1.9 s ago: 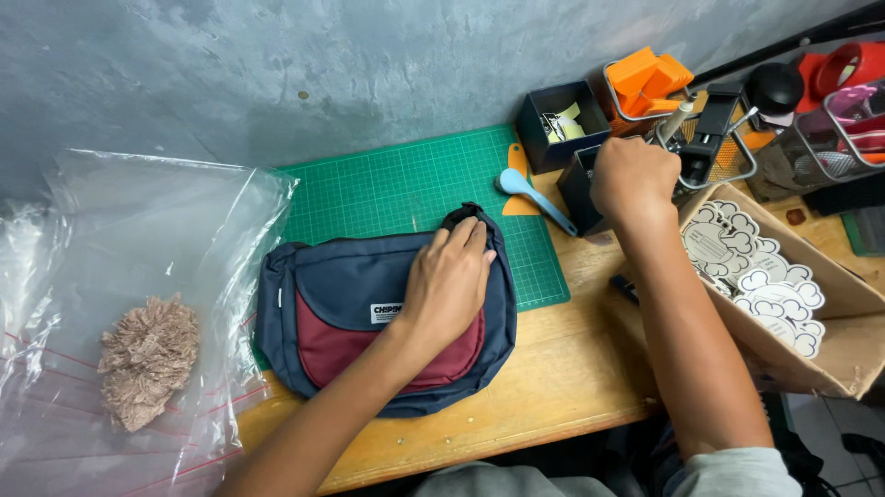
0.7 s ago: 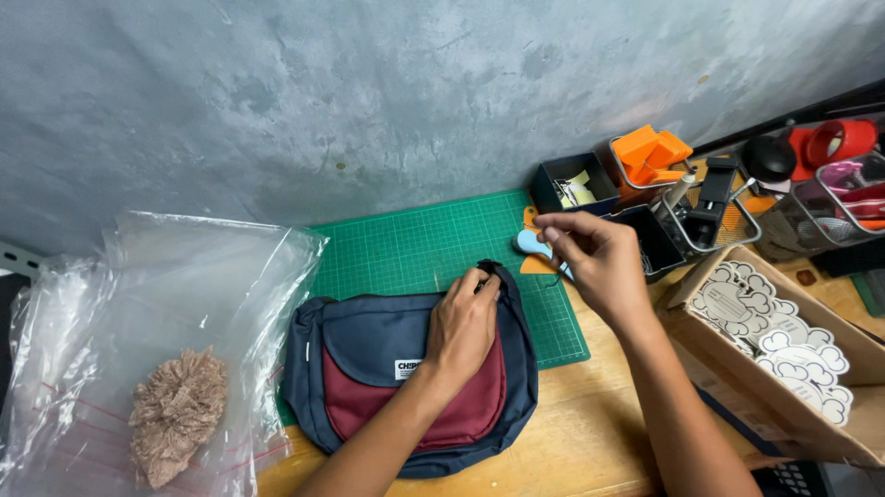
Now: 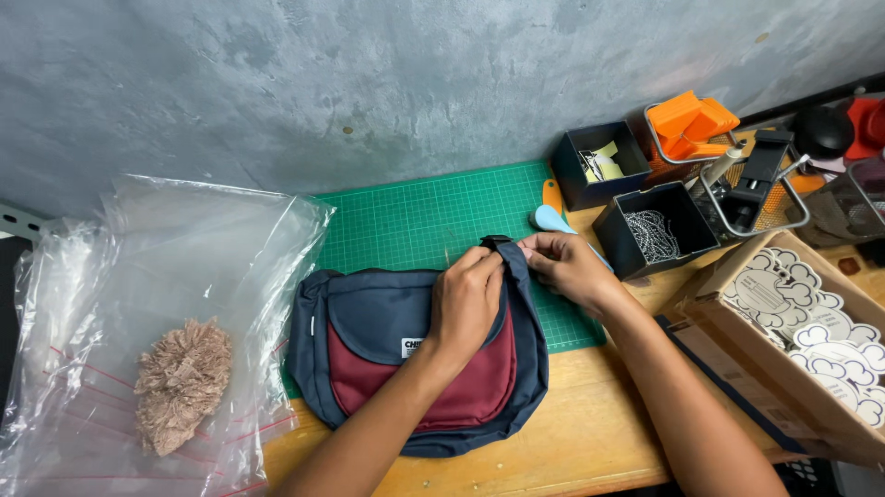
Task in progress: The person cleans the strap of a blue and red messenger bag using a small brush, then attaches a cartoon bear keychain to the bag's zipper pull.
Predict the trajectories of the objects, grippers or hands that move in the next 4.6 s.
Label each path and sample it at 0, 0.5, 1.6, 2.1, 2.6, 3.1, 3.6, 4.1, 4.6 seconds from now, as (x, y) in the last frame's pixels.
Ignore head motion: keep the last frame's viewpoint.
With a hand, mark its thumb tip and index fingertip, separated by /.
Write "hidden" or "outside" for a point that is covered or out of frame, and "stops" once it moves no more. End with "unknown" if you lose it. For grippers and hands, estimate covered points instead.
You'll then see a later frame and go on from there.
cartoon bear skull-and-crossbones tag: hidden hidden hidden (835, 257) (590, 282) (565, 303) (539, 307) (545, 304) (562, 292)
small metal ball chain: (520, 248) (526, 257) (539, 271) (539, 271) (536, 270) (536, 276) (530, 269) (534, 273) (537, 272)
left hand: (500, 268)/(507, 262) (504, 267)/(500, 269) (536, 278)/(538, 276) (537, 277)/(538, 278) (537, 276)/(533, 274) (536, 280)/(533, 281) (529, 273)/(520, 268) (529, 273)/(522, 267) (539, 284)/(530, 276)
right hand: (523, 254)/(514, 257) (548, 248)/(544, 246) (789, 263)/(810, 258) outside (580, 252)/(569, 235) (555, 268)/(547, 271) (533, 273)/(525, 270) (543, 270)/(532, 269) (554, 251)/(544, 251)

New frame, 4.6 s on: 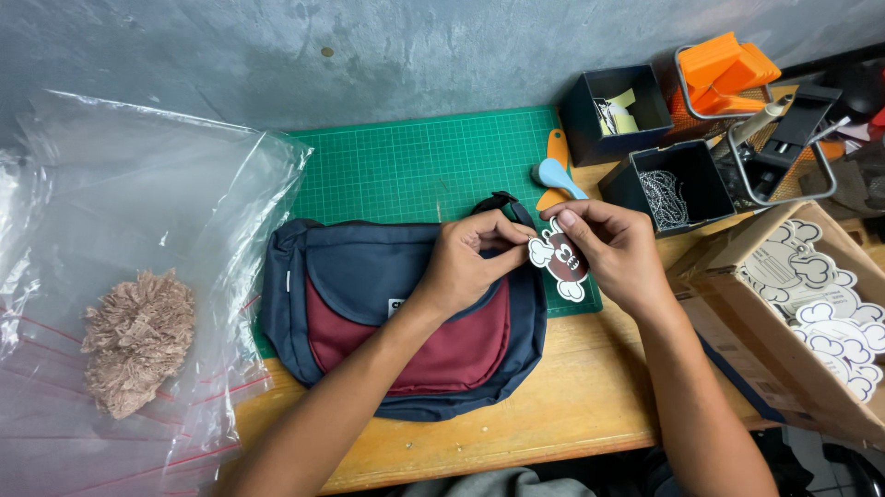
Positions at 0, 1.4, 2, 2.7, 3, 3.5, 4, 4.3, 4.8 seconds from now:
cartoon bear skull-and-crossbones tag: (564, 258) (564, 269) (561, 269) (561, 266) (559, 266) (516, 276) (520, 265) stops
left hand: (541, 250)/(532, 240) (537, 253)/(533, 246) (536, 256)/(532, 248) (532, 252)/(531, 243) (532, 249)/(529, 242) (523, 234)/(514, 235) (529, 234)/(523, 212) (525, 236)/(523, 199) (527, 245)/(527, 196)
right hand: (559, 213)/(548, 212) (554, 226)/(544, 226) (551, 230)/(547, 227) (560, 234)/(555, 230) (547, 246)/(549, 237) (529, 248)/(531, 242) (540, 226)/(543, 219) (533, 227)/(537, 219) (530, 227)/(526, 225)

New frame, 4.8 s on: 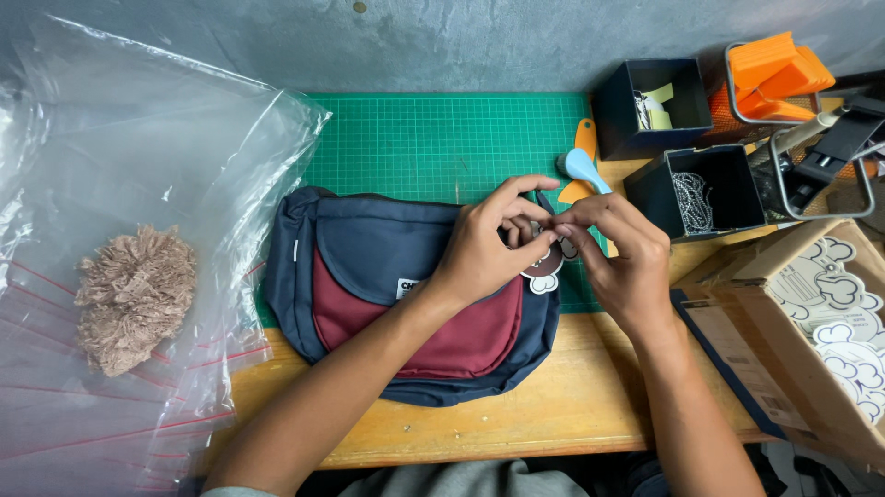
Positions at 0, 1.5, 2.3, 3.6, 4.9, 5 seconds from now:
cartoon bear skull-and-crossbones tag: (543, 260) (544, 257) (535, 262) (531, 255) (546, 280) (551, 285)
left hand: (549, 237)/(557, 185) (543, 223)/(556, 213) (545, 222)/(546, 207) (530, 213)/(529, 221) (520, 227)/(521, 215) (521, 228)/(531, 214)
right hand: (557, 218)/(553, 216) (556, 216)/(553, 219) (549, 211)/(545, 211) (538, 213)/(541, 215) (549, 258)/(557, 194) (559, 261)/(563, 195)

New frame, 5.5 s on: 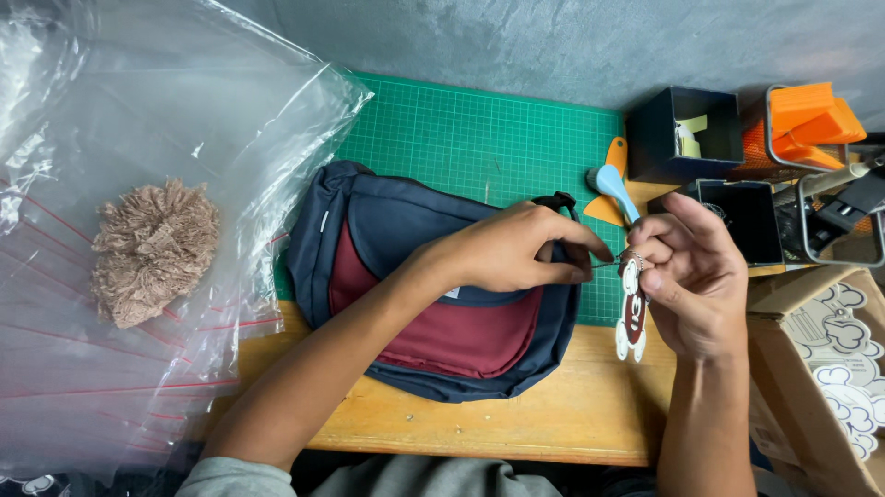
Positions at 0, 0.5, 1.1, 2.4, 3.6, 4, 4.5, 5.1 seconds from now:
cartoon bear skull-and-crossbones tag: (632, 309) (553, 286) (546, 291) (552, 286) (541, 287) stops
small metal ball chain: (618, 261) (553, 239) (555, 248) (574, 234) (562, 238) (559, 238) stops
left hand: (585, 278)/(610, 265) (539, 220)/(541, 225) (540, 216)/(541, 222) (559, 208)/(555, 210) (567, 200)/(564, 199) (565, 202)/(560, 198) stops
right hand: (646, 283)/(673, 199) (561, 266)/(574, 211) (558, 252)/(556, 232) (590, 221)/(586, 215) (571, 227)/(574, 230) (571, 230)/(577, 235) (562, 224)/(565, 220) (566, 224)/(569, 229)

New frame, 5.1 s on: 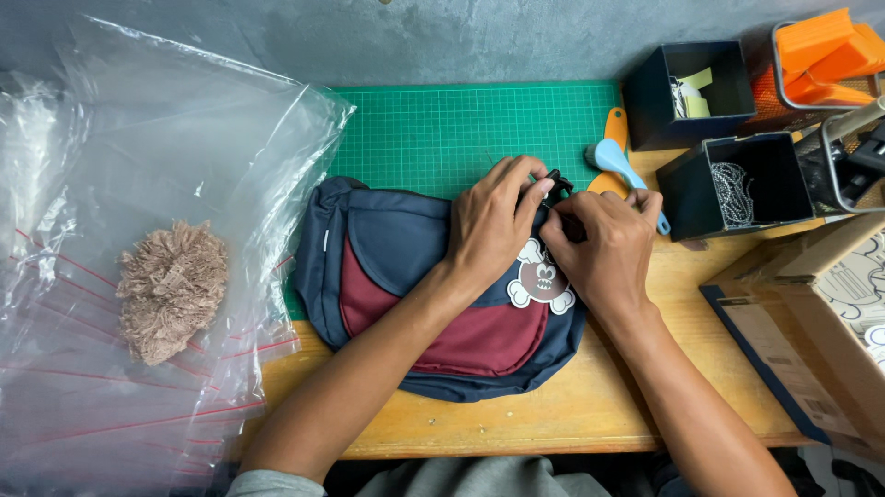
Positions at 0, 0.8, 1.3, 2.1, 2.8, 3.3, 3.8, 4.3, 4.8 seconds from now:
left hand: (548, 183)/(542, 178) (550, 185)/(542, 181) (551, 186)/(543, 182) (533, 201)/(547, 198) (535, 202)/(536, 205) (530, 199)/(542, 192) (529, 198)/(534, 192) (530, 198)/(545, 190) (541, 193)/(542, 193)
right hand: (555, 209)/(557, 214) (552, 211)/(554, 218) (553, 205)/(555, 212) (555, 208)/(551, 200) (553, 204)/(552, 200) (554, 206)/(550, 202) (557, 205)/(541, 191) (549, 199)/(549, 191) (558, 209)/(556, 200)

